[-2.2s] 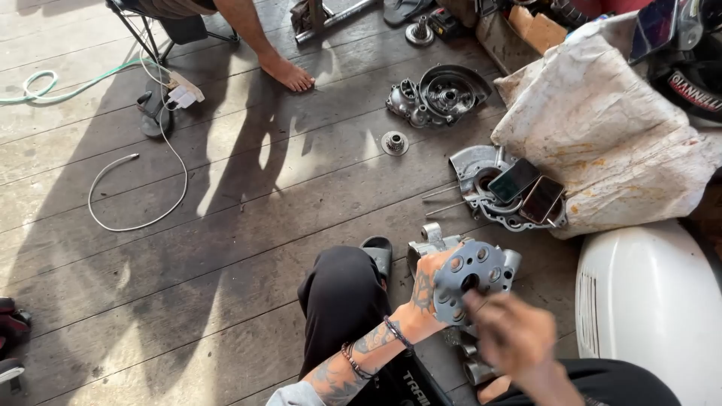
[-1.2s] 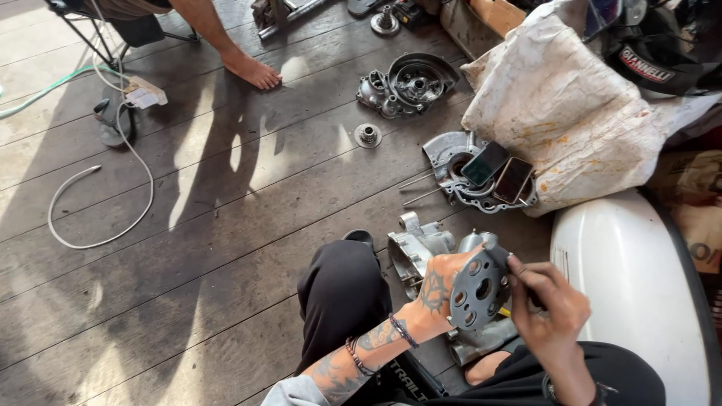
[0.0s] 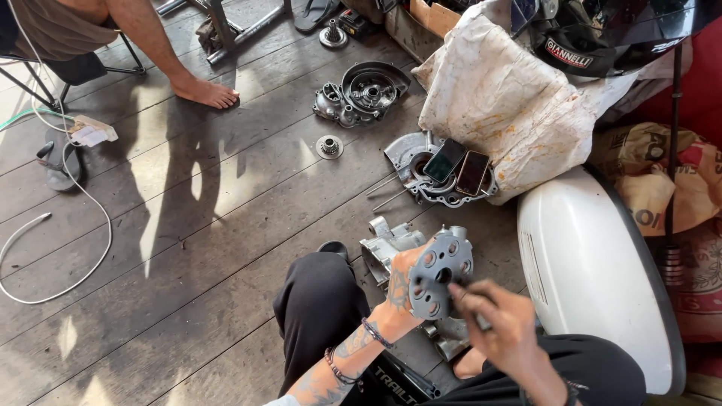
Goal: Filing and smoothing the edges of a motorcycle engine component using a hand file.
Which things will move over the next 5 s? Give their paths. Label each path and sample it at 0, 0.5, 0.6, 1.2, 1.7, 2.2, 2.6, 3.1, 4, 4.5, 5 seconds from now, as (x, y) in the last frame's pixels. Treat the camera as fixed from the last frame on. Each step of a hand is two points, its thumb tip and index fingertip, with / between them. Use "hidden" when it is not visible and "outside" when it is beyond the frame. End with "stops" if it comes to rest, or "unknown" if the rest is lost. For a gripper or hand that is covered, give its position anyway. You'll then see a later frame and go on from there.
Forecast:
round metal flywheel plate with holes: (442, 274) (445, 291) (448, 294) (447, 288) (446, 289) (443, 284) (444, 283) (441, 283) (451, 289) (447, 289) (442, 283)
dark hand file: (463, 301) (493, 272) (511, 258) (509, 255) (494, 264) (486, 274) (508, 254) (512, 259) (509, 255) (505, 256) (497, 261)
left hand: (458, 272)/(452, 268) (468, 288)/(470, 276) (462, 285)/(457, 285) (456, 281)/(468, 272) (470, 285)/(461, 285) (463, 274)/(454, 277) (459, 270)/(450, 279) (456, 265)/(446, 283) (465, 272)/(469, 267) (463, 276)/(459, 272) (452, 266)/(453, 268)
right hand: (453, 301)/(461, 308) (466, 299)/(448, 298) (497, 271)/(478, 266) (493, 262)/(477, 259) (478, 275)/(458, 274) (471, 292)/(452, 289) (484, 262)/(475, 259) (487, 263)/(477, 258) (482, 263)/(477, 260) (484, 259)/(478, 255) (472, 266)/(468, 262)

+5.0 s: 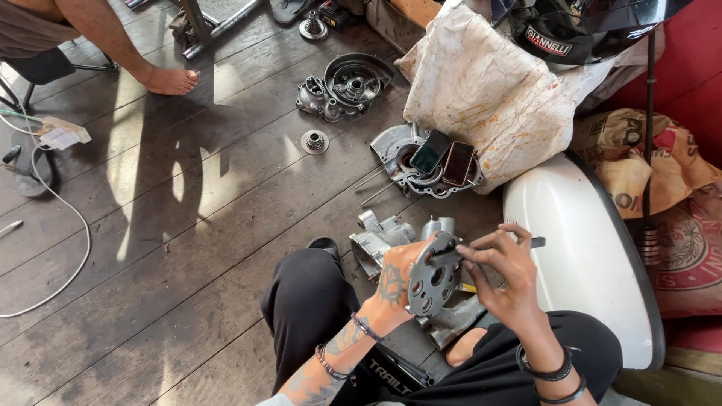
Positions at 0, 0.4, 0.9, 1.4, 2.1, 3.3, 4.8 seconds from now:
dark hand file: (487, 250) (495, 242) (479, 247) (469, 257) (467, 298) (455, 315) (469, 312)
left hand: (444, 258)/(445, 260) (460, 276)/(459, 257) (447, 272)/(454, 253) (449, 264)/(445, 246) (460, 260)/(448, 255) (450, 265)/(441, 256) (438, 253)/(434, 262)
right hand: (463, 256)/(459, 252) (475, 247)/(473, 243) (464, 252)/(464, 247) (456, 260)/(459, 247) (461, 266)/(475, 225) (444, 285)/(449, 246) (454, 298)/(457, 265)

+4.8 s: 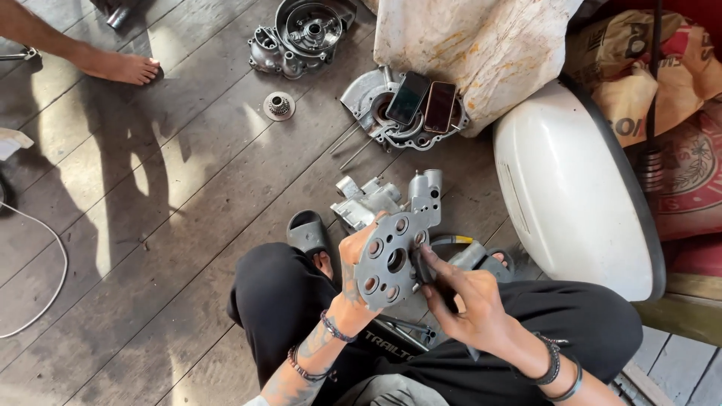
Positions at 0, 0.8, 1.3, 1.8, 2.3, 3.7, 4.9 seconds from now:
round metal flywheel plate with holes: (391, 261) (377, 247) (369, 234) (402, 242) (493, 254) (446, 256) (453, 271)
dark hand file: (444, 299) (466, 306) (502, 268) (509, 279) (576, 274) (519, 254) (516, 263)
left hand: (400, 245)/(397, 254) (372, 246)/(375, 237) (408, 235)/(407, 210) (406, 207)/(405, 176) (466, 274)/(465, 249) (447, 238)/(418, 260) (416, 234)/(412, 270)
right hand: (429, 282)/(428, 249) (441, 310)/(423, 275) (520, 241)/(490, 220) (462, 313)/(469, 269) (535, 235)/(525, 237) (486, 228)/(476, 216) (489, 259)/(460, 244)

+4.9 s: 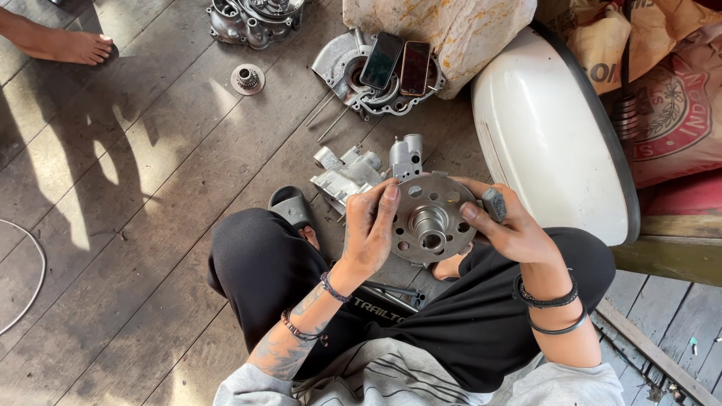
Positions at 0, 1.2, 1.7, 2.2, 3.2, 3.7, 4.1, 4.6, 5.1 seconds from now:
round metal flywheel plate with holes: (430, 219) (410, 194) (401, 197) (400, 205) (378, 205) (374, 208) (364, 197) (368, 202) (373, 198)
dark hand file: (492, 205) (490, 167) (469, 199) (470, 202) (447, 146) (447, 148) (434, 156) (431, 154) (443, 148)
left hand: (389, 184)/(388, 222) (392, 183)/(386, 221) (381, 182)/(373, 223) (376, 182)/(368, 222) (356, 191)/(358, 222) (359, 190)/(360, 219) (354, 194)/(371, 204) (365, 186)/(372, 202) (387, 187)/(371, 204)
right hand: (466, 204)/(436, 192) (504, 179)/(494, 160) (442, 184)/(448, 191) (432, 190)/(436, 190) (418, 157)/(420, 148) (401, 173)/(420, 157) (381, 188)/(400, 170) (390, 185)/(405, 160) (397, 176)/(414, 152)

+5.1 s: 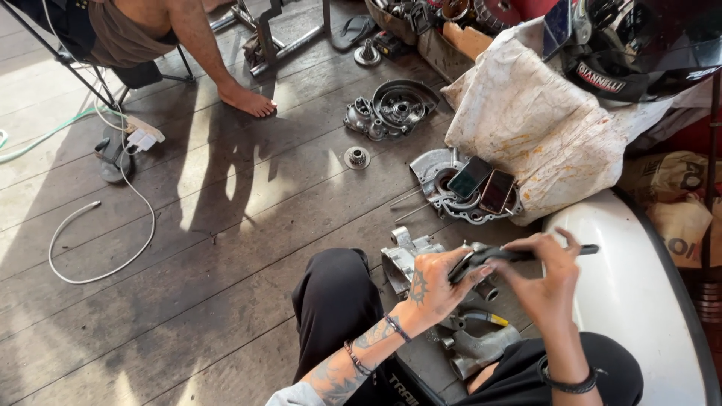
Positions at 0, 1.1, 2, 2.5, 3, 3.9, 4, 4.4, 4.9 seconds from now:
round metal flywheel plate with holes: (474, 268) (473, 278) (455, 278) (455, 275) (462, 277) (473, 276) (477, 270) (469, 272) (469, 276)
left hand: (490, 263)/(469, 274) (466, 262)/(456, 282) (443, 254)/(435, 281) (445, 258)/(461, 264) (453, 259)/(439, 282) (446, 258)/(474, 250) (449, 259)/(473, 253) (454, 260)/(469, 253) (448, 260)/(472, 259)
right hand: (486, 264)/(507, 249) (475, 276)/(501, 265) (473, 262)/(498, 248) (471, 266)/(496, 250) (473, 274)/(498, 260) (481, 269)/(514, 254) (469, 278)/(500, 261) (487, 261)/(512, 246) (494, 256)/(519, 239)

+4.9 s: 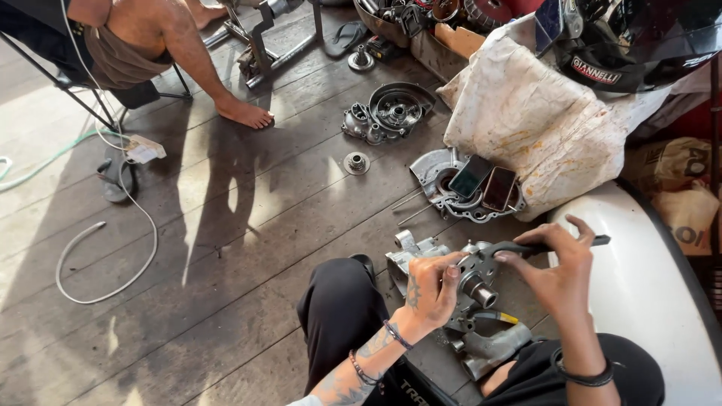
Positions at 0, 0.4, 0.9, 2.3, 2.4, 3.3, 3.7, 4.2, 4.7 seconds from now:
round metal flywheel plate with holes: (472, 280) (473, 289) (470, 288) (489, 267) (484, 269) (467, 254) (475, 258) (472, 267) (459, 274)
dark hand file: (544, 245) (523, 260) (521, 278) (548, 252) (542, 256) (512, 246) (591, 248) (562, 209) (525, 232)
left hand: (449, 265)/(473, 262) (460, 266)/(472, 284) (478, 251)/(470, 250) (482, 248)/(451, 264) (486, 246)/(451, 266) (447, 242)/(466, 201) (435, 230)/(494, 208) (449, 246)/(485, 244) (458, 257)/(482, 257)
right hand: (496, 258)/(519, 240) (473, 278)/(496, 257) (499, 292)/(494, 283) (507, 262)/(519, 255) (503, 263)/(514, 258) (494, 253)/(492, 258) (548, 245)/(552, 244) (487, 257)/(503, 237) (456, 285)/(471, 267)

